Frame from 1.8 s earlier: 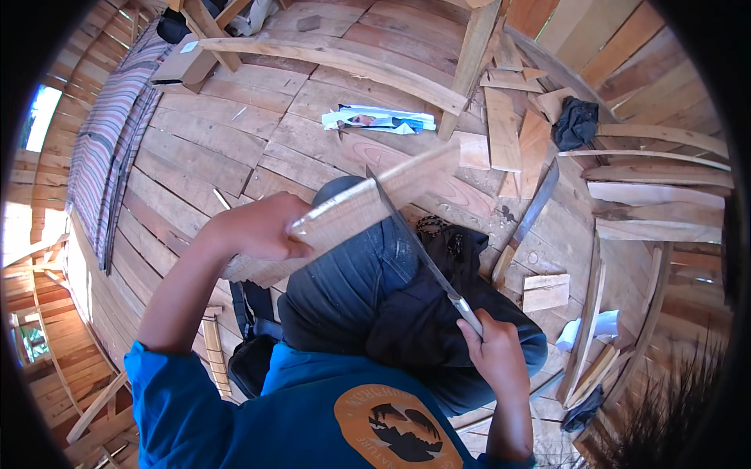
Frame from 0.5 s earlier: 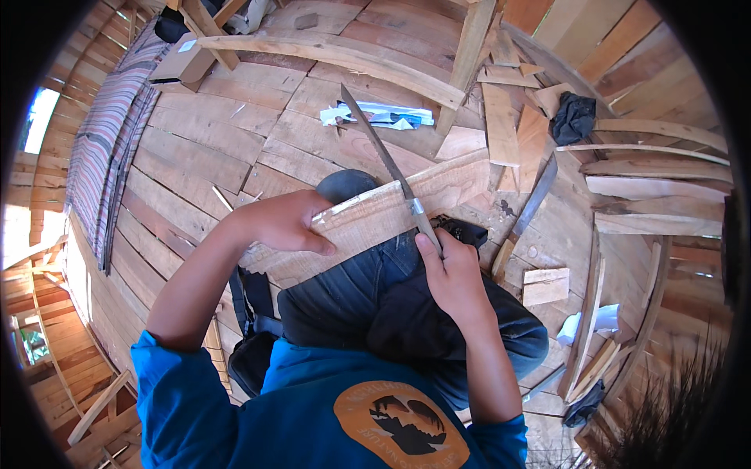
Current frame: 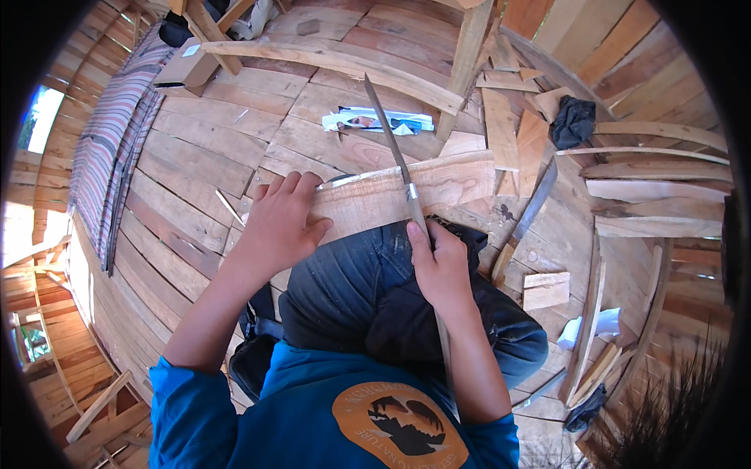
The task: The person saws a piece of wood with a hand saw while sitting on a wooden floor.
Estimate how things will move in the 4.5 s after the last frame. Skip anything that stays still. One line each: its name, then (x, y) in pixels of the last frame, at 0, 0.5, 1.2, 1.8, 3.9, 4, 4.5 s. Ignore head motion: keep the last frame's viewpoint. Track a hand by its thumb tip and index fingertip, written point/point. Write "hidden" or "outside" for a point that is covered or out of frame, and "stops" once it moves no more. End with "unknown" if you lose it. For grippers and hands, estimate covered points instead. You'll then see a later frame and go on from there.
long-handled hand saw: (411, 191) (396, 195) (442, 277) (446, 293) (453, 289) (452, 282) (441, 250)
left hand: (329, 231)/(316, 184) (360, 241)/(310, 184) (362, 234)/(307, 188) (368, 239)/(310, 188) (369, 229)/(307, 189) stops
right hand: (412, 225)/(415, 239) (398, 229)/(406, 236) (440, 307)/(447, 296) (444, 318)/(448, 311) (444, 313)/(451, 313) (443, 310)/(450, 312) (435, 290)/(442, 294)

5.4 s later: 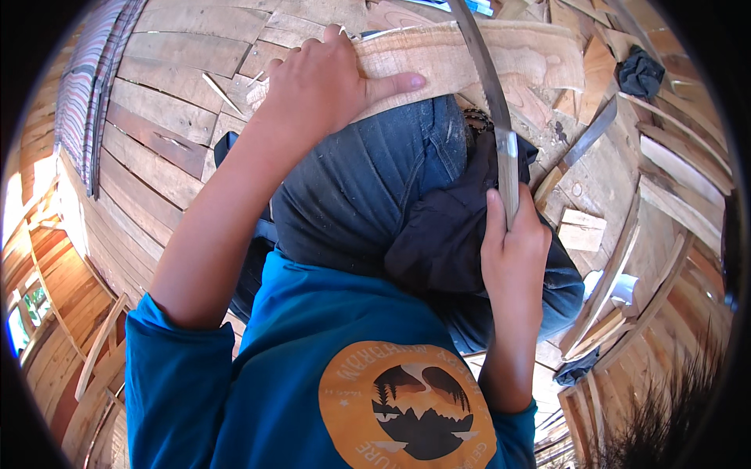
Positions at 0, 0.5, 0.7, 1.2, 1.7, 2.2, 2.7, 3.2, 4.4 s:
long-handled hand saw: (506, 141) (523, 223) (509, 175) (516, 179) (515, 190) (481, 166) (494, 156) (468, 159) (473, 119)
short wooden plank with jagged end: (420, 61) (423, 56) (430, 53) (429, 60) (423, 82) (403, 71) (433, 55) (405, 58) (402, 47)
left hand: (419, 90)/(329, 57) (420, 83)/(327, 58) (420, 85)/(330, 57) (421, 90)/(331, 56) (426, 83)/(335, 59) (402, 71)/(320, 23) (406, 39)/(330, 26) (397, 49)/(302, 39) (406, 28)/(321, 14)
right hand: (495, 203)/(504, 211) (502, 245)/(507, 252) (496, 223)/(503, 230) (500, 224)/(507, 231) (494, 233)/(500, 240) (464, 216)/(463, 228) (499, 175)/(479, 226) (481, 181)/(465, 233) (480, 141)/(460, 197)

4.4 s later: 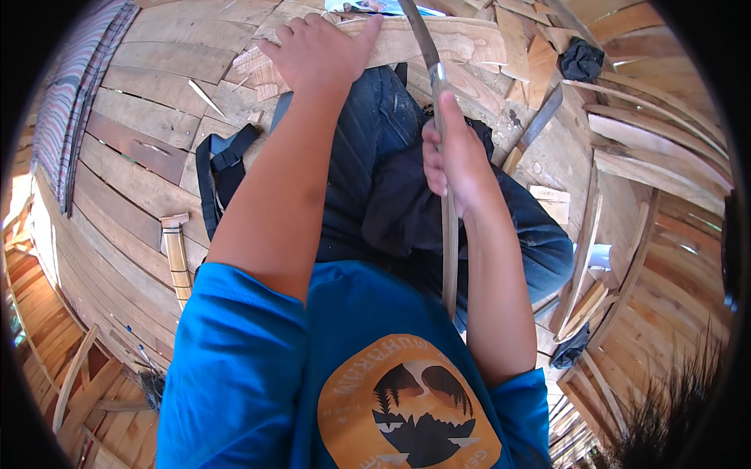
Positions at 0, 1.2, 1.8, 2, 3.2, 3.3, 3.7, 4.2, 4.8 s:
long-handled hand saw: (438, 77) (435, 95) (435, 87) (426, 113) (535, 158) (563, 172) (609, 236) (569, 192) (551, 141)
short wooden plank with jagged end: (373, 42) (367, 41) (377, 41) (363, 59) (459, 52) (511, 71) (562, 127) (427, 104) (417, 114)
left hand: (378, 25)/(307, 18) (367, 13)/(299, 19) (359, 24)/(293, 24) (347, 57)/(286, 30) (391, 145)/(364, 76) (444, 156)/(426, 93) (494, 211)/(524, 192) (449, 228)/(461, 216) (415, 230)/(429, 196)
right hand: (446, 93)/(435, 145) (445, 118)/(433, 172) (438, 106)/(435, 155) (431, 129)/(432, 175) (512, 177)/(516, 194) (536, 187)/(538, 206) (579, 226)/(574, 243) (522, 215)/(546, 221) (511, 197)/(532, 190)

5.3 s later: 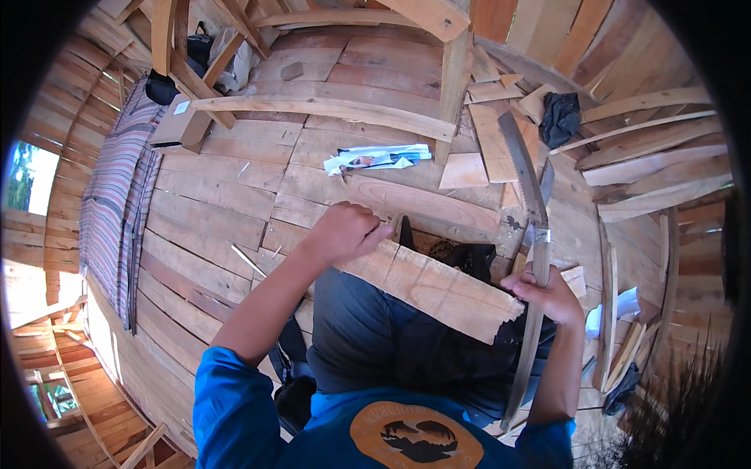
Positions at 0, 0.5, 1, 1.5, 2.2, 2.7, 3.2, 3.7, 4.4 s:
long-handled hand saw: (541, 237) (458, 301) (432, 308) (428, 286) (420, 289) (420, 288) (409, 273) (405, 260) (436, 302)
short wooden plank with jagged end: (420, 281) (393, 229) (382, 224) (377, 222) (382, 222) (390, 227) (388, 224) (385, 218) (386, 212)
left hand: (385, 231)/(366, 231) (349, 223)/(339, 237) (338, 223)/(334, 240) (338, 219)/(333, 238) (334, 213)/(331, 236) (336, 214)/(331, 232) (335, 215)/(331, 230) (334, 212)/(333, 227) (331, 214)/(330, 223)
right hand: (517, 285)/(525, 288) (469, 315)/(457, 332) (443, 323)/(437, 340) (438, 305)/(428, 308) (426, 309)/(430, 306) (425, 310)/(433, 310) (415, 299)/(424, 299) (409, 288)/(417, 286) (436, 327)/(440, 321)

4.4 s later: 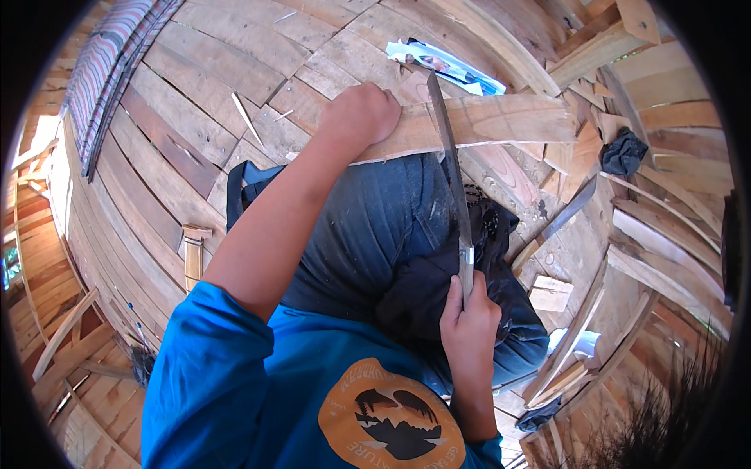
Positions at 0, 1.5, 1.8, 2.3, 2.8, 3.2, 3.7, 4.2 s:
long-handled hand saw: (466, 252) (469, 252) (462, 256) (463, 226) (486, 167) (471, 258) (463, 245) (460, 150)
right hand: (454, 280)/(460, 274) (459, 272)/(463, 273) (451, 276)/(455, 277) (454, 248)/(459, 254) (469, 197)/(475, 204) (457, 277)/(462, 279) (452, 261)/(457, 268) (454, 189)/(464, 195)

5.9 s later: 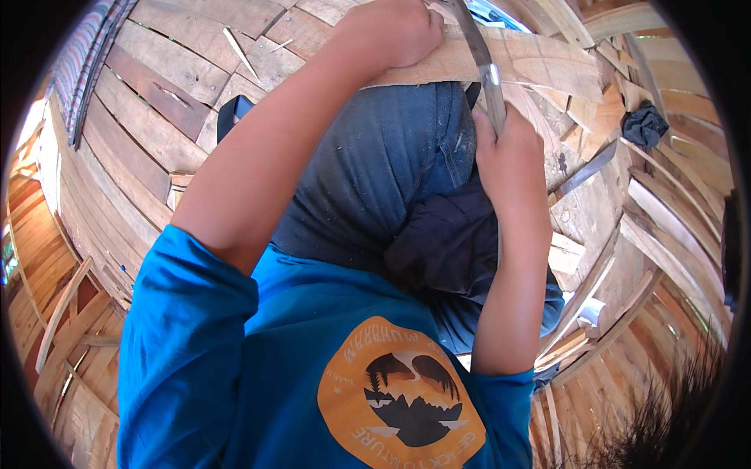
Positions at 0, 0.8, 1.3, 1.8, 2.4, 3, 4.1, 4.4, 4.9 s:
long-handled hand saw: (490, 76) (481, 176) (490, 172) (484, 172) (495, 142) (493, 113) (549, 149) (526, 156) (495, 174)
short wooden plank with jagged end: (472, 56) (460, 56) (458, 49) (454, 49) (453, 44) (452, 46) (454, 47) (442, 46) (472, 46)
left hand: (424, 10)/(399, 23) (430, 11)/(384, 27) (414, 14)/(376, 28) (412, 12)/(386, 25) (425, 12)/(398, 23) (420, 10)/(390, 26) (442, 53)/(372, 19) (397, 98)/(375, 30) (370, 96)/(383, 30)
right hand: (479, 113)/(490, 118) (475, 205)/(485, 187) (479, 200)/(493, 182) (474, 195)/(485, 189) (481, 164)/(493, 161) (482, 142)/(497, 132) (530, 169)/(537, 163) (509, 178)/(516, 172) (487, 198)/(488, 190)

